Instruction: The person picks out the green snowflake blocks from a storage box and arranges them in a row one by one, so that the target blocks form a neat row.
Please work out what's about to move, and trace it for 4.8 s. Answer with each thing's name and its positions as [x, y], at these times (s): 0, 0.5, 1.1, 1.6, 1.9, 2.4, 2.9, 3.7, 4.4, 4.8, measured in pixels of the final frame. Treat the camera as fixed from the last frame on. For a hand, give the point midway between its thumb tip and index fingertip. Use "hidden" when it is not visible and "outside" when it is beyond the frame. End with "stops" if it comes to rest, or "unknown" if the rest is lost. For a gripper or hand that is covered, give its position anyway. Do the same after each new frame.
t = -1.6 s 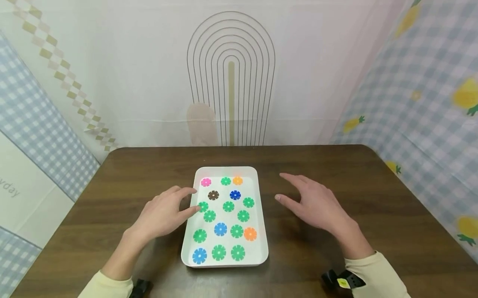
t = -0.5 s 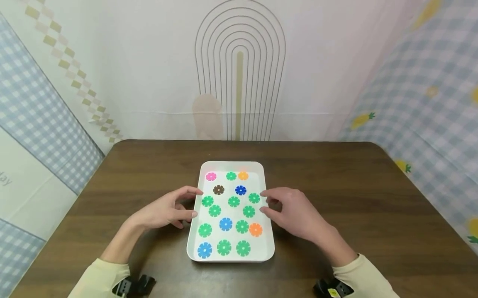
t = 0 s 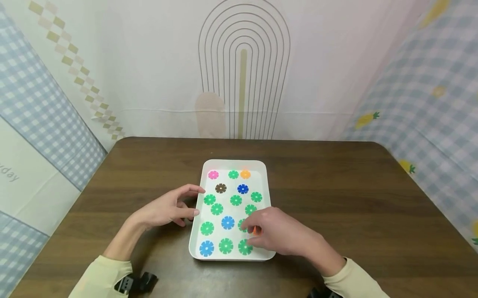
green snowflake block: [245, 247] [245, 247] [244, 247] [243, 249] [242, 249] [241, 251] [241, 238] [256, 212] [278, 196] [279, 198]
right hand: [247, 236] [247, 247] [246, 247] [244, 251] [243, 250] [242, 251] [245, 238] [260, 213] [281, 196] [282, 197]

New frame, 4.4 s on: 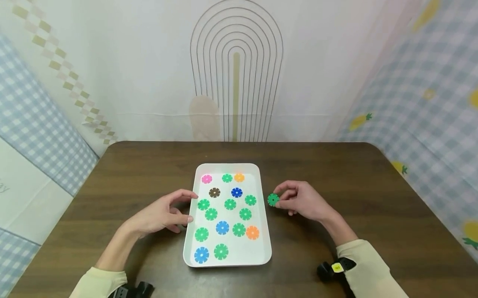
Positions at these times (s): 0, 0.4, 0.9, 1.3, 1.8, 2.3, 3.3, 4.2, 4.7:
right hand: [277, 199] [278, 200] [278, 201] [272, 197] [230, 231] [225, 245] [223, 250] stops

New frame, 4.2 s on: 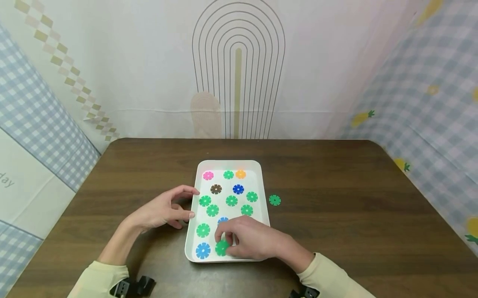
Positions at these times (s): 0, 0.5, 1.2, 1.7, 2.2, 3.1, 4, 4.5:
green snowflake block: [222, 248] [220, 249] [235, 219] [246, 203] [268, 188] [288, 194] [288, 199] [288, 200]
right hand: [224, 248] [223, 249] [237, 218] [250, 202] [271, 189] [291, 194] [291, 198] [292, 199]

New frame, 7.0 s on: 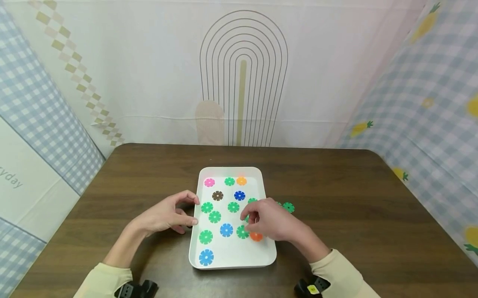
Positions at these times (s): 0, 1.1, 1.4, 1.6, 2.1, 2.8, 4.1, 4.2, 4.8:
green snowflake block: [243, 232] [242, 232] [241, 232] [240, 234] [239, 236] [240, 221] [292, 202] [294, 200] [303, 206]
right hand: [245, 225] [245, 232] [245, 231] [245, 231] [241, 235] [242, 220] [295, 201] [298, 201] [305, 205]

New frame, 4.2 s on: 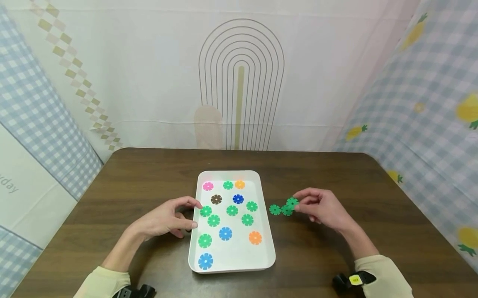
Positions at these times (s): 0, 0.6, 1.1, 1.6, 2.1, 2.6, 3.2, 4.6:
green snowflake block: [292, 203] [300, 208] stops
right hand: [296, 203] [303, 207] [302, 209] [304, 207] [287, 196] [251, 202] [222, 219] [208, 239]

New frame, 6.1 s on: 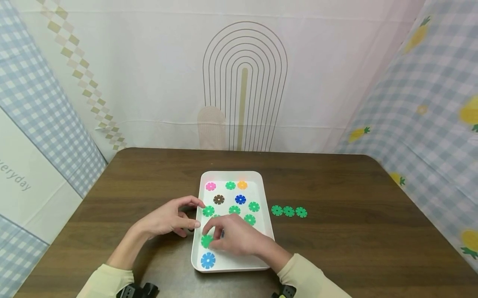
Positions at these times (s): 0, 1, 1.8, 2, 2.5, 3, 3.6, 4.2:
green snowflake block: [207, 241] [215, 232] [239, 214] [251, 209] [265, 208] [286, 203] [304, 201] [314, 204]
right hand: [209, 240] [216, 231] [242, 212] [253, 209] [267, 208] [289, 203] [306, 201] [316, 203]

